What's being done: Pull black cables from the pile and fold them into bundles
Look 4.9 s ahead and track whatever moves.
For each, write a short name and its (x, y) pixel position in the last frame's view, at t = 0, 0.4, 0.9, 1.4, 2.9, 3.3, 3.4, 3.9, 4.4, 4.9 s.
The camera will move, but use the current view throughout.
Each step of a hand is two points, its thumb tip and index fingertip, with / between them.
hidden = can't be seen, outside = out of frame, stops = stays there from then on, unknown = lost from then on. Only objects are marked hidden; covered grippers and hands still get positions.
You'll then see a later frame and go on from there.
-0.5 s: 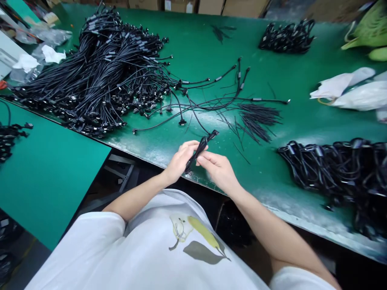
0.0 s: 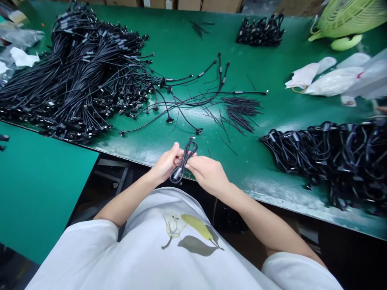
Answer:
black cable with plugs: (184, 161) (197, 152) (191, 154) (185, 144) (263, 141) (275, 139) (280, 139) hidden hidden hidden
black cable with plugs: (189, 103) (189, 103) (189, 103) (189, 103) (189, 103) (184, 103) (185, 104) (186, 107) (182, 63) (189, 64)
left hand: (176, 139)/(192, 157) (195, 164)/(196, 153) (192, 147)/(196, 157) (182, 137)/(192, 143) (168, 130)/(165, 117) (147, 129)/(147, 128) (149, 129)/(151, 129) (180, 126)/(176, 115) (138, 102)/(145, 109) (135, 111)/(138, 117)
right hand: (186, 165)/(189, 173) (194, 159)/(196, 168) (189, 172)/(200, 143) (188, 168)/(194, 149) (259, 153)/(262, 139) (315, 143)/(320, 135) (273, 141)/(269, 130) (171, 114)/(170, 118) (207, 9)/(212, 20) unknown

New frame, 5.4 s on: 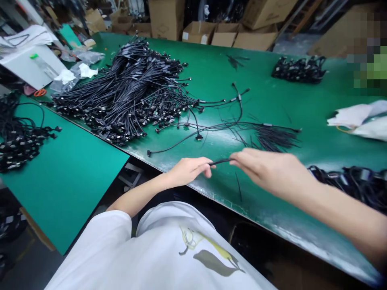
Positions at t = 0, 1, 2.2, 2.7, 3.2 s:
black cable with plugs: (221, 162) (214, 155) (217, 183) (228, 189) (215, 174)
thin black twist tie: (239, 187) hidden hidden hidden (244, 172)
left hand: (211, 164)/(214, 168) (211, 157)/(212, 165) (218, 187)/(214, 194) (225, 193)/(225, 203) (218, 176)/(214, 186)
right hand: (232, 161)/(235, 161) (222, 156)/(221, 156) (244, 165)/(226, 173) (249, 159)/(237, 164) (254, 167)/(251, 169)

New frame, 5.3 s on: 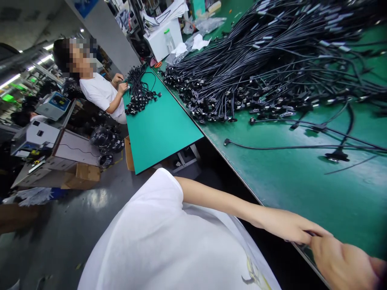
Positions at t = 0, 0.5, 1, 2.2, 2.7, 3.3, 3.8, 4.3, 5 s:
black cable with plugs: hidden hidden (336, 244) outside hidden hidden hidden hidden hidden
black cable with plugs: (339, 147) (339, 147) (339, 147) (339, 147) (339, 147) (378, 146) outside outside (322, 162)

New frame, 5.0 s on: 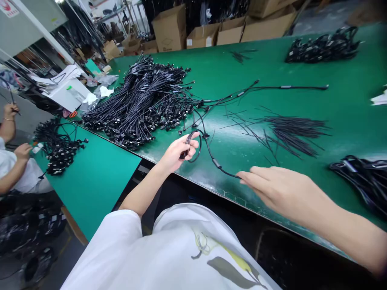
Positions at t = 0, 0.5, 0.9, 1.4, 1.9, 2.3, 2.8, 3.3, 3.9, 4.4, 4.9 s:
black cable with plugs: (203, 145) (217, 159) (225, 160) (218, 184) (231, 200) (231, 196) (226, 178) (226, 194) (234, 172) (240, 188) (237, 203)
left hand: (189, 143)/(196, 133) (217, 161)/(223, 162) (213, 157)/(215, 176) (228, 194)/(216, 200) (228, 195)/(237, 211) (237, 193)/(231, 207) (223, 185)/(219, 190) (226, 194)/(217, 202) (230, 174)/(227, 185) (235, 187)/(233, 200) (226, 203)/(226, 221)
right hand: (248, 180)/(245, 178) (223, 177)/(227, 185) (230, 157)/(226, 167) (223, 172)/(223, 172) (240, 162)/(227, 169) (246, 158)/(233, 170) (235, 181)/(229, 178) (227, 197)/(228, 202) (273, 184)/(275, 187) (254, 176)/(237, 178) (259, 212)/(237, 208)

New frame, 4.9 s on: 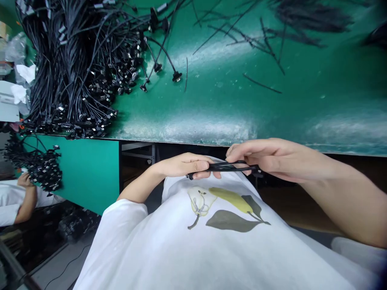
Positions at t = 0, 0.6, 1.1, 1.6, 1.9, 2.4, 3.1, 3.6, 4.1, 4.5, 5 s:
black cable with plugs: (223, 168) (224, 171) (215, 177) (217, 180) (195, 130) (197, 124) (219, 123) (208, 120) (216, 129) (211, 144) (218, 134)
thin black twist tie: (262, 85) (262, 85) (262, 85) (262, 85) (262, 85) (262, 85) (231, 131) (193, 124) hidden hidden hidden
left hand: (212, 166)/(218, 179) (218, 175)/(221, 186) (220, 177)/(219, 187) (225, 176)/(219, 186) (197, 131)/(200, 142) (197, 126)/(202, 137) (221, 130)/(224, 123) (205, 128)/(216, 128) (209, 136)/(213, 141) (215, 147)/(211, 144) (216, 144)/(216, 144)
right hand: (253, 166)/(227, 165) (236, 170)/(220, 167) (227, 172)/(226, 177) (223, 171)/(228, 176) (222, 143)/(217, 135) (207, 152)/(205, 154) (235, 129)/(237, 131) (214, 139)/(213, 138) (209, 144)/(205, 139) (217, 146)/(221, 146) (226, 138)/(228, 143)

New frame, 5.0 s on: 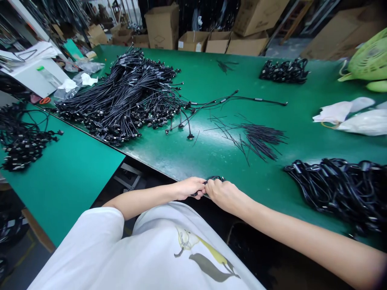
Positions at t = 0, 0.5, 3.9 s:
black cable with plugs: (210, 183) (214, 172) hidden
black cable with plugs: (230, 98) (230, 98) (208, 159)
left hand: (206, 190)/(207, 189) (207, 162)/(218, 173) (191, 160)/(194, 156)
right hand: (214, 188)/(214, 193) (212, 165)/(216, 175) (220, 179)/(224, 182)

